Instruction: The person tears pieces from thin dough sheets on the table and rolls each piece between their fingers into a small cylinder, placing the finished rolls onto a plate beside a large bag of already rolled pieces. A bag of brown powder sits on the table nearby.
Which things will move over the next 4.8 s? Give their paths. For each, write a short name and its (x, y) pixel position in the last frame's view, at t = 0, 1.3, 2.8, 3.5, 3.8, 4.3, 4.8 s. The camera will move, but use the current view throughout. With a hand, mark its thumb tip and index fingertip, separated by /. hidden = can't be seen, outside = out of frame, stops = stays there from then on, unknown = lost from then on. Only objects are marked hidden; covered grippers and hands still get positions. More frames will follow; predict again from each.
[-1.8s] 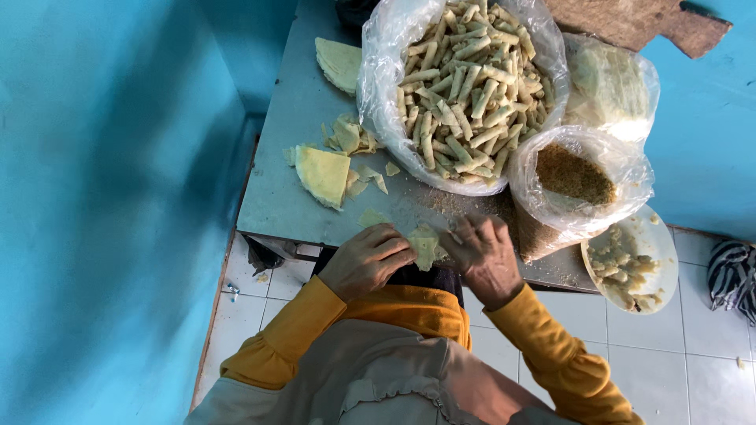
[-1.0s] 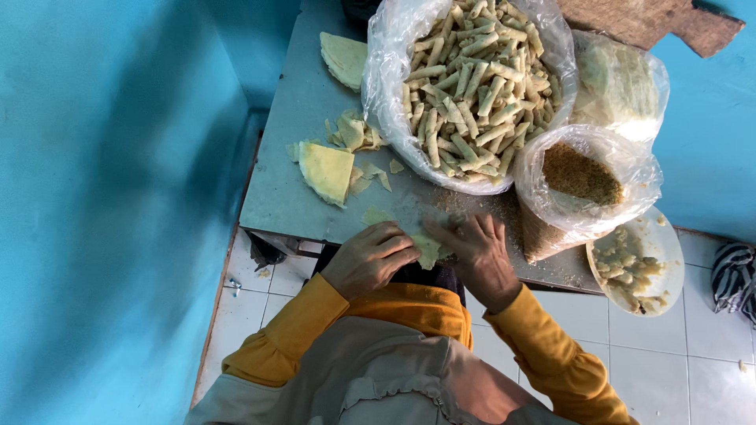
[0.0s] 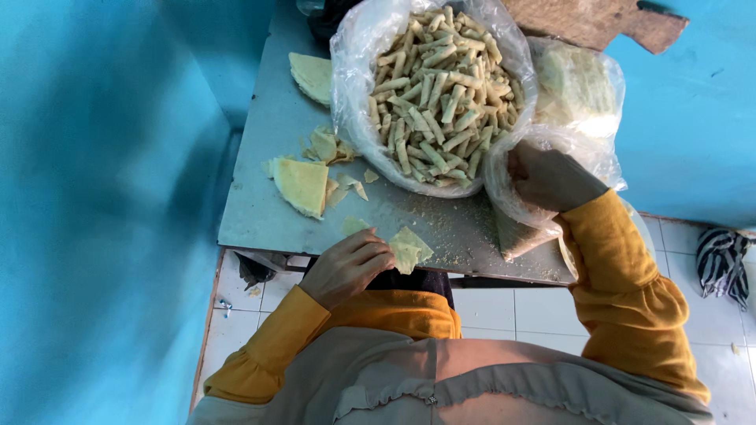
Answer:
left hand: (388, 266)/(388, 260) (389, 263)/(385, 259) (401, 263)/(401, 251) (398, 265)/(408, 251) (404, 264)/(418, 248) (401, 258)/(403, 249) (401, 254)/(404, 243)
right hand: (517, 181)/(514, 161) (437, 252)/(428, 228) (435, 250)/(434, 213) (435, 251)/(435, 220) (435, 248)/(439, 221) (427, 259)/(424, 222) (420, 243)/(414, 209)

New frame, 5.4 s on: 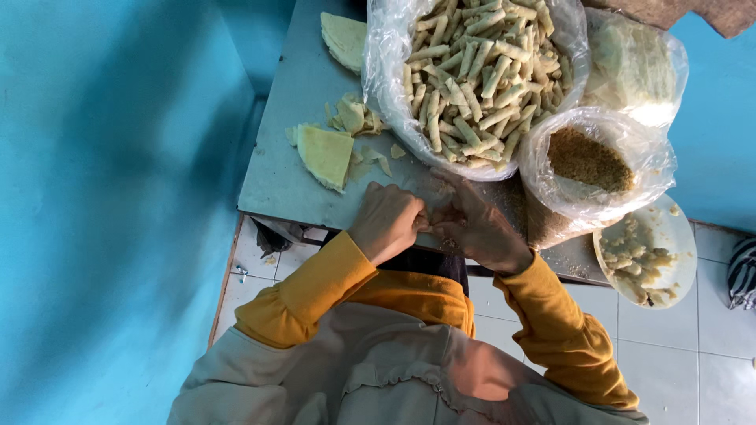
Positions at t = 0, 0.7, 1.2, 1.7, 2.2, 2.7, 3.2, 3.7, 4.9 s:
stack of wedge-shaped dough sheets: (325, 155) (325, 155) (325, 155) (335, 155) (335, 168) (329, 147) (337, 157) (363, 164) (455, 204)
left hand: (417, 222)/(419, 220) (420, 227)/(423, 214) (424, 231)/(409, 202) (334, 159)/(316, 111) (333, 172)/(334, 147) (291, 132)/(333, 112) (303, 145)/(323, 122) (332, 153)/(346, 122) (367, 159)/(378, 138)
right hand: (438, 228)/(437, 176) (439, 219)/(446, 176) (443, 229)/(436, 190) (537, 118)/(536, 80) (354, 183)/(363, 119) (350, 152)/(363, 81) (343, 169)/(366, 97) (366, 178)/(403, 113) (467, 206)/(474, 149)

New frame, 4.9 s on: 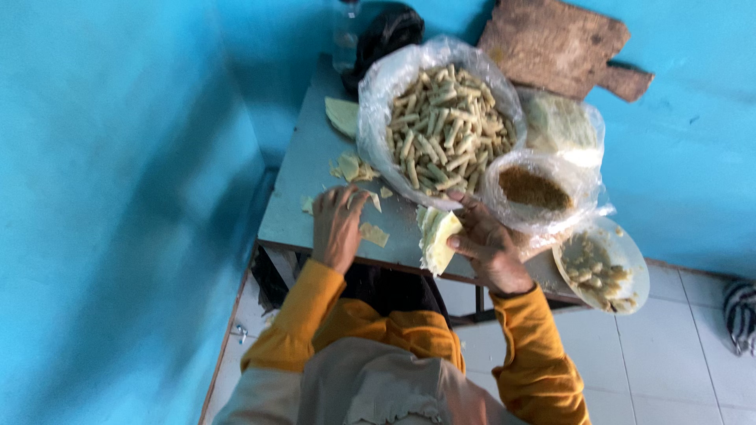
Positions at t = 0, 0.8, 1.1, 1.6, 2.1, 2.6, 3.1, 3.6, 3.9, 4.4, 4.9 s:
stack of wedge-shaped dough sheets: (437, 237) (428, 228) (450, 226) (410, 230) (396, 225) (387, 243) (455, 221) (410, 249) (413, 249) (398, 250) (348, 216)
torn dough scrap: (371, 198) (359, 218) (334, 185) (312, 199) stops
small stack of dough sheets: hidden hidden hidden hidden (365, 217) (329, 194) stops
thin dough sheet piece: hidden hidden hidden hidden hidden hidden hidden hidden hidden (449, 252) (430, 260)
left hand: (362, 209)/(371, 192) (350, 206)/(362, 201) (347, 201)/(332, 176) (338, 205)/(329, 181) (347, 212)/(362, 205) (365, 223)/(390, 196) (373, 237)/(385, 206) (392, 258)/(403, 252) (403, 256)/(417, 249) (392, 249)/(390, 236) (410, 293)/(411, 272)
right hand: (449, 241)/(451, 196) (443, 236)/(455, 199) (470, 227)/(477, 195) (421, 232)/(435, 192) (428, 240)/(440, 215) (416, 258)/(417, 241) (469, 236)/(477, 215) (423, 262)/(434, 226) (428, 264)/(436, 236) (478, 250)/(488, 233) (477, 294)/(463, 276)

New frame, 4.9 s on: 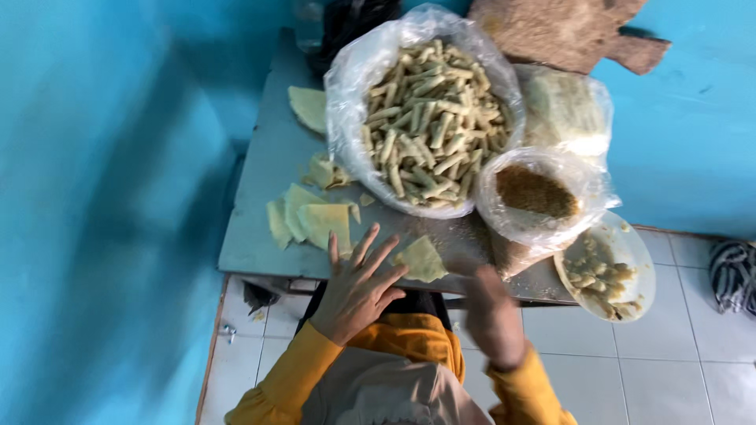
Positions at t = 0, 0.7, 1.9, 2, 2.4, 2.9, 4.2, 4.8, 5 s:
right hand: (472, 293)/(457, 276) (587, 271)/(567, 247) (431, 277)/(421, 243) (440, 279)/(415, 252) (437, 279)/(423, 244) (541, 230)/(515, 220) (412, 265)/(415, 254) (446, 271)/(451, 244) (448, 269)/(446, 240)

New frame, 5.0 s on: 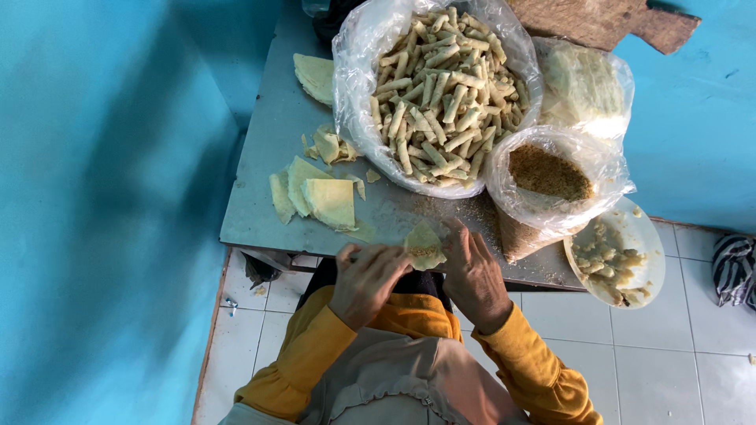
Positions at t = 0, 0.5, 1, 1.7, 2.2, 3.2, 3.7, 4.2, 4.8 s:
thin dough sheet piece: (424, 248) (427, 247) (425, 245) (426, 243) (424, 239) (427, 240) (424, 240) (426, 237) (417, 221)
left hand: (407, 268)/(406, 258) (414, 270)/(416, 251) (418, 266)/(417, 255) (416, 259)/(415, 252) (419, 255)/(417, 247) (414, 247)/(416, 242) (408, 246)/(414, 238) (412, 262)/(407, 240) (356, 214)/(346, 182)
right hand: (451, 250)/(451, 221) (457, 248)/(455, 211) (436, 271)/(429, 247) (442, 254)/(446, 214) (437, 257)/(439, 228) (442, 242)/(441, 201) (438, 243)/(446, 188) (443, 254)/(438, 232) (442, 237)/(427, 200)

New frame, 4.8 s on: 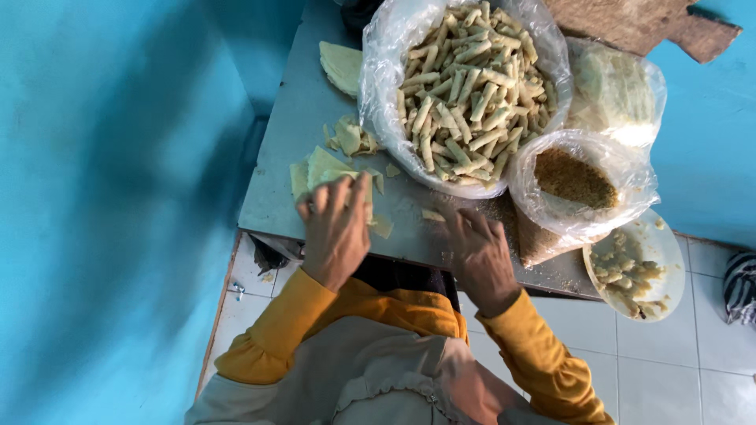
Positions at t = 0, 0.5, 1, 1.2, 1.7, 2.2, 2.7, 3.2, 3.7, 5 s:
thin dough sheet piece: (433, 216) (433, 216) (431, 207) (500, 91) hidden hidden hidden hidden hidden hidden
thin dough sheet piece: hidden hidden hidden hidden (344, 169) (415, 190) (474, 202) (431, 238) stops
left hand: (370, 208)/(362, 175) (336, 195)/(341, 160) (337, 192)/(343, 162) (335, 193)/(342, 161) (340, 188)/(326, 160) (379, 199)/(371, 173) (352, 190)/(354, 172) (415, 273)/(413, 252) (412, 275)/(409, 253) (415, 274)/(417, 251)
right hand: (455, 237)/(443, 199) (498, 144)/(495, 147) (446, 202)/(434, 177) (509, 135)/(503, 115) (369, 181)/(373, 157) (446, 186)/(453, 161) (493, 206)/(501, 193) (604, 261)/(574, 247) (613, 258)/(603, 230) (608, 316)/(617, 290)

